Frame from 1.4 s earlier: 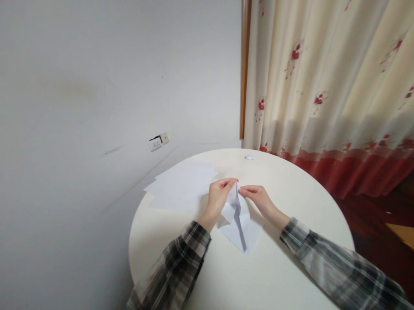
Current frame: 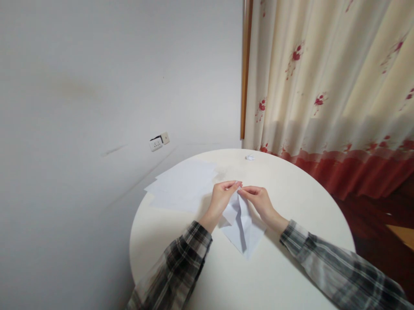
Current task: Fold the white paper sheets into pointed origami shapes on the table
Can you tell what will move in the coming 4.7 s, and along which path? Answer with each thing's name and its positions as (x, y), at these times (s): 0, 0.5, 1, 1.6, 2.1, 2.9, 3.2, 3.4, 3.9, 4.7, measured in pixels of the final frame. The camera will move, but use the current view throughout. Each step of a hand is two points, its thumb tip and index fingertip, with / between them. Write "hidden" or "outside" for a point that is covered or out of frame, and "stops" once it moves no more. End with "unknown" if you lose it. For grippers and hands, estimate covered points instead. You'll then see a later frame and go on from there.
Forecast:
left hand: (240, 184)/(242, 184) (237, 182)/(241, 185) (241, 186)/(241, 184) (239, 183)/(238, 183) (240, 183)/(239, 183) (239, 184)/(239, 184) (236, 183)/(235, 183) (235, 182)/(235, 183) (239, 186)/(239, 186) (238, 202)/(241, 202)
right hand: (240, 192)/(238, 192) (239, 192)/(237, 194) (240, 191)/(237, 192) (240, 190)/(237, 192) (241, 190)/(237, 192) (239, 196)/(239, 198) (237, 199)/(237, 199) (238, 199)/(237, 200) (239, 200)/(237, 200) (238, 204)/(235, 205)

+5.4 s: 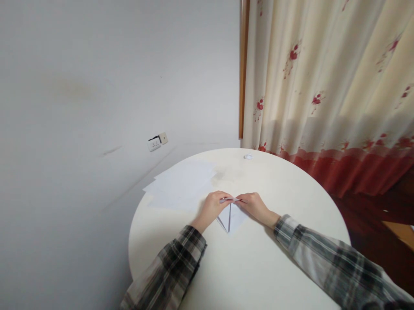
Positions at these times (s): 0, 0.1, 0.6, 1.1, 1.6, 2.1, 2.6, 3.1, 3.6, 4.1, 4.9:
left hand: (232, 201)/(233, 200) (229, 201)/(231, 198) (228, 221)/(236, 216) (233, 220)/(235, 209) (232, 221)/(234, 209) (231, 222)/(231, 217) (230, 206)/(234, 205) (227, 212)/(240, 205) (231, 213)/(240, 209) (226, 225)/(238, 221) (224, 229)/(234, 223)
right hand: (235, 202)/(234, 203) (236, 201)/(233, 202) (237, 201)/(233, 201) (237, 202)/(233, 203) (239, 203)/(235, 203) (241, 207)/(234, 207) (244, 206)/(234, 202) (244, 202)/(239, 194) (244, 205)/(236, 202) (246, 205)/(237, 202) (243, 213)/(235, 207)

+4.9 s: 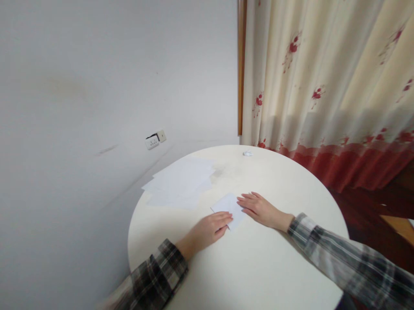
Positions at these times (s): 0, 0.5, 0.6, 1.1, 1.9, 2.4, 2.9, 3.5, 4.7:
folded white origami paper: (230, 209) (229, 206) (229, 206) (228, 206) (228, 206) (228, 206) (231, 213) (236, 214) (234, 220)
left hand: (225, 228)/(236, 221) (227, 223)/(235, 217) (227, 223)/(234, 218) (227, 225)/(231, 224) (226, 227)/(229, 225) (226, 228)/(228, 228) (227, 201)/(230, 202) (232, 188)/(234, 188) (233, 192)/(232, 192)
right hand: (244, 211)/(236, 205) (242, 224)/(234, 218) (242, 226)/(233, 219) (243, 228)/(232, 221) (244, 229)/(232, 223) (244, 231)/(231, 224) (236, 201)/(232, 200) (236, 189)/(235, 192) (235, 193)/(235, 197)

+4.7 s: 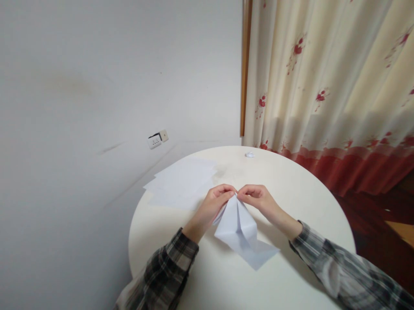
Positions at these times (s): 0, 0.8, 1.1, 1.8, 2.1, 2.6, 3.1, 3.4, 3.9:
right hand: (238, 196)/(238, 201) (242, 191)/(241, 191) (242, 192)/(240, 192) (243, 193)/(242, 194) stops

